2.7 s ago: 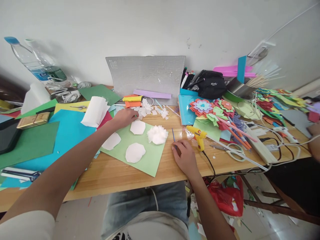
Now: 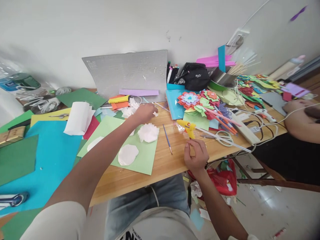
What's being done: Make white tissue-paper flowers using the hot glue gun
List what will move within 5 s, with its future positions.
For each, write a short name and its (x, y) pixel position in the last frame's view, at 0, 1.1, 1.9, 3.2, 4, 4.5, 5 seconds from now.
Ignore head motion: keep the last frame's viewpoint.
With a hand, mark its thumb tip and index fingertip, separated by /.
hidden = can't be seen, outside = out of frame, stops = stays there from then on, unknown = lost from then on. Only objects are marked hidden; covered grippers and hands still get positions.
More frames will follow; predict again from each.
yellow hot glue gun: (189, 127) (189, 127) (189, 127) (161, 137) stops
small white tissue petal: (155, 113) (153, 133) (138, 131) (138, 137) stops
left hand: (152, 114)/(156, 113) (151, 134)/(150, 130) (137, 131)/(136, 132) (140, 137)/(137, 140) stops
right hand: (188, 145)/(186, 142) (156, 133)/(153, 134) (198, 140)/(205, 135) (161, 142)/(161, 140) (160, 140)/(164, 144) stops

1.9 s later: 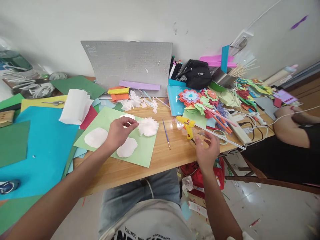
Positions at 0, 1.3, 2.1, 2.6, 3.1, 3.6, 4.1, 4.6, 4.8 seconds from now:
yellow hot glue gun: (188, 125) (161, 131) (159, 129) (160, 130) (160, 130) stops
small white tissue petal: (139, 124) (138, 130) stops
left hand: (138, 124)/(136, 125) (140, 130)/(137, 133) stops
right hand: (196, 137)/(203, 132) (161, 136)/(162, 134) (160, 134)/(164, 139) (160, 134)/(164, 138) stops

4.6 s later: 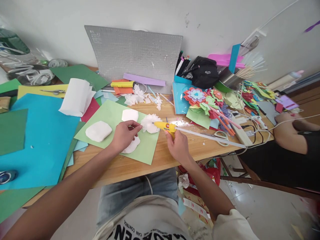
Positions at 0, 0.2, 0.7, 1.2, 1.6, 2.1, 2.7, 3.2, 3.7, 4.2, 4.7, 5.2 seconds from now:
yellow hot glue gun: (167, 127) (168, 128) (172, 127) (194, 123) stops
thin blue paintbrush: (166, 120) (166, 120) (166, 120) (166, 120) (166, 120) (166, 120) (171, 128) (182, 126) (175, 131) (182, 128) (167, 126) (164, 125)
small white tissue petal: (142, 126) (142, 127) (143, 125) (142, 126) (146, 120) (148, 118) stops
left hand: (145, 126)/(140, 129) (144, 126)/(140, 129) (144, 126)/(140, 129) (143, 126)/(140, 129) (145, 120)/(142, 123) (146, 118)/(145, 121) (147, 121)/(145, 122) (149, 119)/(146, 120) (149, 119)/(147, 120) stops
right hand: (166, 132)/(169, 135) (166, 132)/(168, 134) (170, 132)/(170, 132) (191, 127)/(189, 128) (187, 128)/(187, 126) (194, 144)/(196, 142) (174, 134)/(173, 135) (176, 128)/(176, 127) (174, 128)/(175, 124) (176, 128)/(172, 127) (162, 127)/(157, 126) (160, 126)/(155, 126)

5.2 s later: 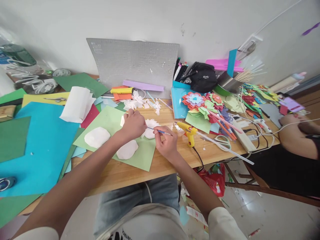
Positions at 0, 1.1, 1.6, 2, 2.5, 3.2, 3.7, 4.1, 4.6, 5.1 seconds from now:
thin blue paintbrush: (161, 131) (162, 131) (171, 134) (180, 133) (182, 133) (180, 137) (165, 126) (166, 128) (166, 127) (171, 134)
small white tissue petal: hidden hidden hidden (158, 110) (161, 110) (149, 109) (152, 120) (153, 123) (155, 124) (150, 127)
left hand: (145, 125)/(144, 127) (141, 123)/(144, 123) (142, 110)/(144, 110) (156, 110)/(158, 111) (156, 112)/(159, 115) (150, 111)/(148, 109) (152, 120)/(149, 117) (153, 125)/(154, 122) (155, 126)/(154, 127) (149, 126)/(149, 127)
right hand: (157, 132)/(153, 132) (158, 132)/(154, 132) (165, 134)/(162, 132) (174, 131)/(171, 130) (175, 131)/(172, 129) (175, 130)/(171, 125) (154, 124)/(157, 122) (156, 127)/(156, 126) (158, 128)/(158, 126) (169, 133)/(165, 133)

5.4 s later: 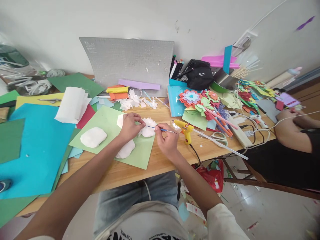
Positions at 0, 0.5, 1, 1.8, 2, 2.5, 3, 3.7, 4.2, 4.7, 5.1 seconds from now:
thin blue paintbrush: (162, 129) (160, 129) (159, 129) (159, 128) (159, 128) (158, 127) (152, 123) (167, 127) (175, 131) (174, 138) (176, 137)
left hand: (145, 123)/(144, 125) (146, 125)/(144, 125) (144, 123)/(144, 125) (143, 120)/(144, 121) (141, 119)/(143, 120) (144, 125)/(145, 125) (144, 125)/(144, 126) (143, 125)/(144, 126) (134, 114)/(134, 113) (143, 93)/(146, 93) (152, 97)/(152, 97)
right hand: (157, 128)/(155, 129) (155, 128)/(153, 129) (155, 128)/(153, 129) (154, 126)/(153, 129) (154, 126)/(152, 129) (154, 125)/(152, 128) (149, 123)/(150, 126) (162, 126)/(158, 128) (172, 130)/(168, 132) (170, 135)/(167, 135) (172, 135)/(168, 135)

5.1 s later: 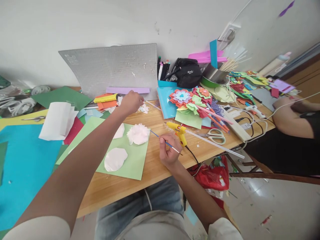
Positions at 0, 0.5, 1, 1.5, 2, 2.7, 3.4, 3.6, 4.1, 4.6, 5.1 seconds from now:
thin blue paintbrush: (166, 143) (166, 142) (166, 142) (166, 143) (164, 144) (163, 144) (153, 143) (151, 143) (151, 141) (153, 139) (151, 138)
small white tissue petal: hidden hidden (133, 107) (133, 125) (135, 130) (138, 130) (139, 129) (138, 129) (137, 129) hidden hidden
left hand: (141, 102)/(142, 102) (143, 100)/(144, 103) (135, 108)/(134, 111) (137, 128)/(133, 121) (136, 132)/(136, 131) (138, 132)/(137, 132) (137, 132)/(138, 129) (137, 132)/(138, 130) (135, 131)/(137, 128) (135, 131)/(137, 132) (135, 131)/(136, 133)
right hand: (162, 141)/(159, 141) (162, 141)/(159, 141) (163, 140)/(160, 140) (162, 142)/(160, 142) (161, 142)/(158, 143) (158, 143)/(156, 143) (149, 143)/(146, 143) (149, 143)/(145, 143) (148, 141)/(144, 142) (149, 139)/(146, 139) (147, 137)/(144, 138)

